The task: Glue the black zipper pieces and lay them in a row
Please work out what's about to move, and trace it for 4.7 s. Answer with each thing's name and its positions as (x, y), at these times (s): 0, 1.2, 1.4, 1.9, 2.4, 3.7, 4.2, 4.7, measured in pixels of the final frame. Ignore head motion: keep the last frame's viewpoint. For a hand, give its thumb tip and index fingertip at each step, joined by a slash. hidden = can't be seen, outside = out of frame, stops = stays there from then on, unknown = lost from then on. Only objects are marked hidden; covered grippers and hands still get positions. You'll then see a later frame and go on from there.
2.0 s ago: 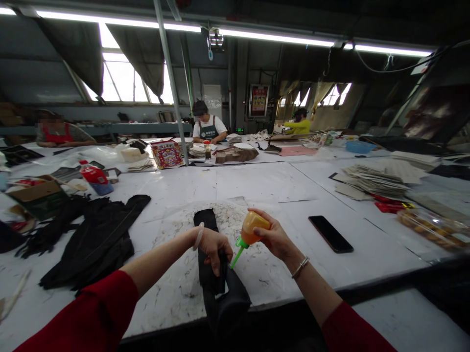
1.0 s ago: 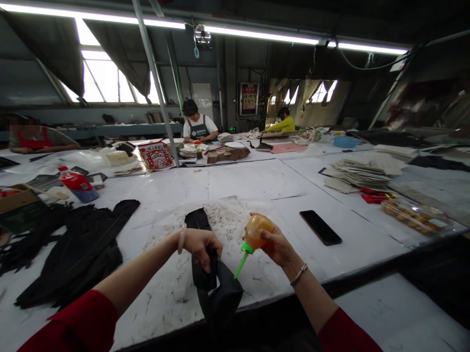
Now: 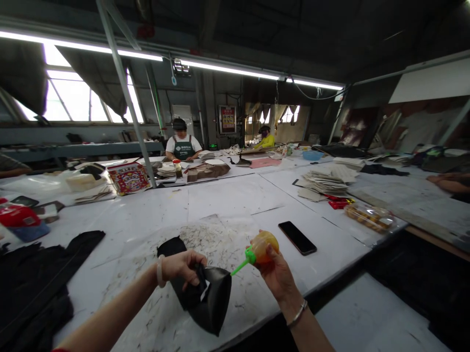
orange glue bottle with green nozzle: (263, 248) (273, 249) (273, 251) (283, 236) (282, 234) (264, 246) (264, 259) (231, 278)
black zipper piece: (194, 286) (196, 270) (196, 267) (201, 269) (207, 269) (199, 288) (185, 286) (184, 288)
left hand: (197, 286)/(203, 276) (205, 262)/(206, 259) (208, 259)/(208, 257) (211, 243)/(209, 247) (217, 244)/(215, 248) (219, 240)/(213, 243) (189, 273)/(180, 261) (187, 290)/(177, 283)
right hand: (268, 243)/(262, 233) (276, 246)/(276, 229) (277, 247)/(276, 231) (290, 230)/(287, 224) (286, 229)/(287, 225) (267, 241)/(270, 233) (266, 251)/(258, 251) (235, 277)/(232, 270)

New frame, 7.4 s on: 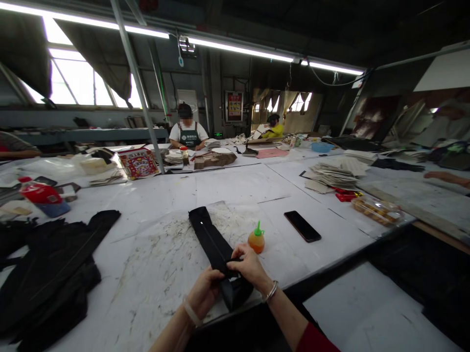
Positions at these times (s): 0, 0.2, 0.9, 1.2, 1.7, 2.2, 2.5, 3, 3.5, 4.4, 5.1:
orange glue bottle with green nozzle: (256, 241) (256, 241) (256, 241) (255, 240) (274, 242) (250, 234) (242, 233) (238, 228) (242, 229) (258, 229) (280, 223)
black zipper piece: (217, 251) (215, 252) (215, 256) (213, 256) (213, 258) (213, 259) (213, 260) (212, 260) (210, 261) (210, 259) (219, 241)
left hand: (227, 276)/(226, 266) (227, 274)/(228, 270) (227, 284)/(232, 258) (225, 284)/(232, 257) (221, 284)/(224, 269) (218, 280)/(221, 265) (217, 280)/(221, 266) (216, 280)/(219, 267) (213, 274)/(219, 267) (211, 262)/(214, 254) (221, 237)/(222, 232)
right hand: (229, 265)/(232, 258) (227, 268)/(230, 251) (255, 250)/(263, 240) (252, 247)/(258, 233) (282, 233)/(274, 231) (247, 238)/(249, 219) (240, 242)/(239, 218) (239, 234)/(234, 215) (243, 232)/(237, 215) (263, 228)/(254, 216) (286, 219)/(280, 215)

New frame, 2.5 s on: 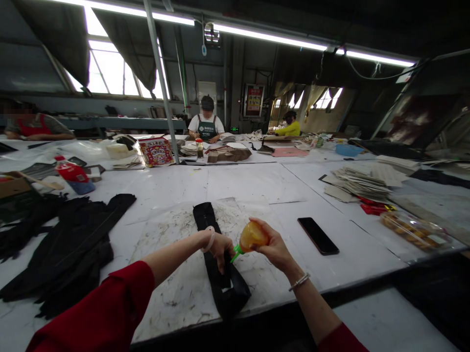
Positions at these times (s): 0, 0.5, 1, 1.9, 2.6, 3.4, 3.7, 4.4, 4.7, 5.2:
orange glue bottle with green nozzle: (252, 237) (248, 230) (252, 232) (270, 235) (295, 231) (305, 234) (307, 235) (305, 240) (320, 232) (321, 225)
black zipper piece: (218, 258) (217, 258) (214, 259) (213, 258) (221, 240) (225, 235) (227, 234) (230, 227) (222, 233) (234, 233)
left hand: (220, 281)/(225, 266) (219, 280)/(224, 267) (216, 274)/(223, 267) (215, 262)/(220, 253) (229, 237)/(229, 232) (236, 229)/(235, 227) (238, 227)/(236, 225) (245, 216)/(240, 215) (251, 203)/(240, 208) (257, 206)/(245, 211)
right hand: (249, 245)/(250, 219) (248, 236)/(244, 215) (252, 236)/(248, 216) (276, 235)/(266, 219) (303, 228)/(296, 221) (314, 230)/(307, 222) (316, 233)/(308, 223) (314, 239)/(306, 230) (331, 230)/(320, 224) (331, 222)/(325, 219)

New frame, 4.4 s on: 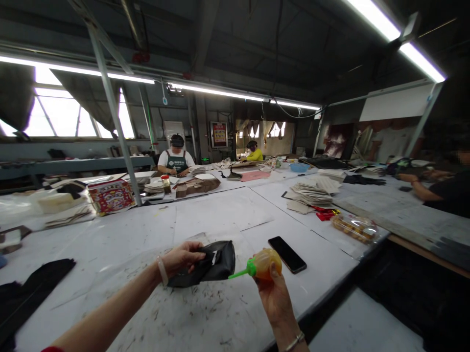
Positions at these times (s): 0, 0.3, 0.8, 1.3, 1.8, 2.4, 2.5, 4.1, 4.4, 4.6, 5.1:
orange glue bottle with green nozzle: (265, 265) (274, 253) (276, 245) (274, 247) (269, 248) (266, 266) (264, 276) (251, 267) (251, 270) stops
black zipper piece: (198, 270) (187, 281) (202, 276) (205, 282) (204, 286) (188, 297) (189, 297) (155, 240) stops
black zipper piece: (21, 308) (21, 308) (21, 308) (21, 308) (21, 308) (21, 308) (21, 308) (21, 308) outside outside outside
left hand: (207, 254)/(203, 254) (208, 240)/(201, 246) (215, 241)/(208, 249) (218, 241)/(210, 247) (221, 241)/(212, 247) (193, 242)/(192, 246) (189, 269)/(179, 269) (1, 346)/outside unknown
right hand: (272, 262)/(267, 253) (282, 249)/(276, 244) (283, 241)/(280, 239) (278, 242)/(280, 238) (272, 244)/(279, 237) (272, 255)/(262, 259) (270, 264)/(259, 268) (240, 270)/(250, 263) (247, 278)/(258, 267) (251, 283)/(260, 269) (222, 292)/(224, 292)

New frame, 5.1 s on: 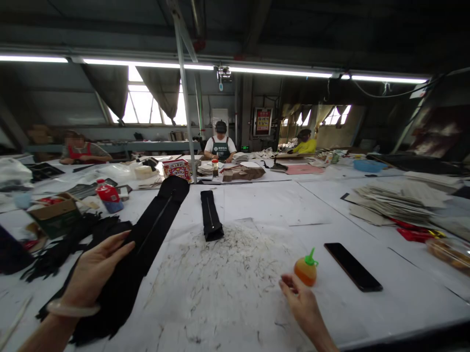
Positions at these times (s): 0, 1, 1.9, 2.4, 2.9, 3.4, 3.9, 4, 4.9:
black zipper piece: (136, 256) (285, 298) (302, 294) (306, 295) (306, 299) (298, 301) (292, 302) (292, 300) (279, 302)
left hand: (142, 244)/(133, 234) (284, 301)/(293, 307) (309, 309)/(314, 315) (320, 326)/(316, 311) (322, 326)/(320, 316) (309, 327)/(307, 327) (305, 326)/(308, 324) (307, 342)/(303, 340) (289, 351)/(291, 321)
right hand: (281, 281)/(280, 282) (313, 313)/(301, 294) (327, 332)/(328, 349) outside (342, 345)/(358, 341) outside/(301, 349) (292, 324)/(296, 300) (290, 324)/(295, 305) (310, 286)/(317, 265)

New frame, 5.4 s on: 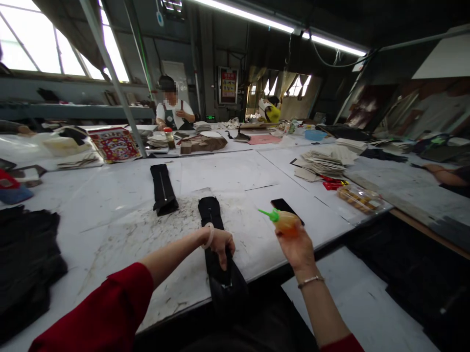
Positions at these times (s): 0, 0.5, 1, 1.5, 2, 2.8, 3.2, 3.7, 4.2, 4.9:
orange glue bottle with green nozzle: (286, 224) (266, 230) (251, 224) (247, 218) (249, 220) (263, 225) (272, 226) (290, 221) (302, 219) (307, 222)
black zipper piece: (220, 254) (214, 259) (214, 258) (215, 257) (216, 258) (217, 254) (217, 251) (227, 240) (229, 233) (230, 226)
left hand: (225, 275)/(227, 262) (216, 267)/(221, 260) (218, 265)/(221, 258) (218, 265)/(224, 260) (217, 264)/(225, 259) (214, 255)/(220, 248) (216, 247)/(220, 240) (227, 236)/(227, 231) (233, 228)/(233, 226) (233, 219)/(234, 217)
right hand: (292, 219)/(283, 214) (267, 231)/(268, 212) (247, 232)/(250, 204) (243, 220)/(244, 201) (246, 221)/(245, 204) (265, 222)/(259, 209) (276, 223)/(267, 210) (297, 215)/(289, 209) (309, 214)/(303, 208) (314, 219)/(310, 206)

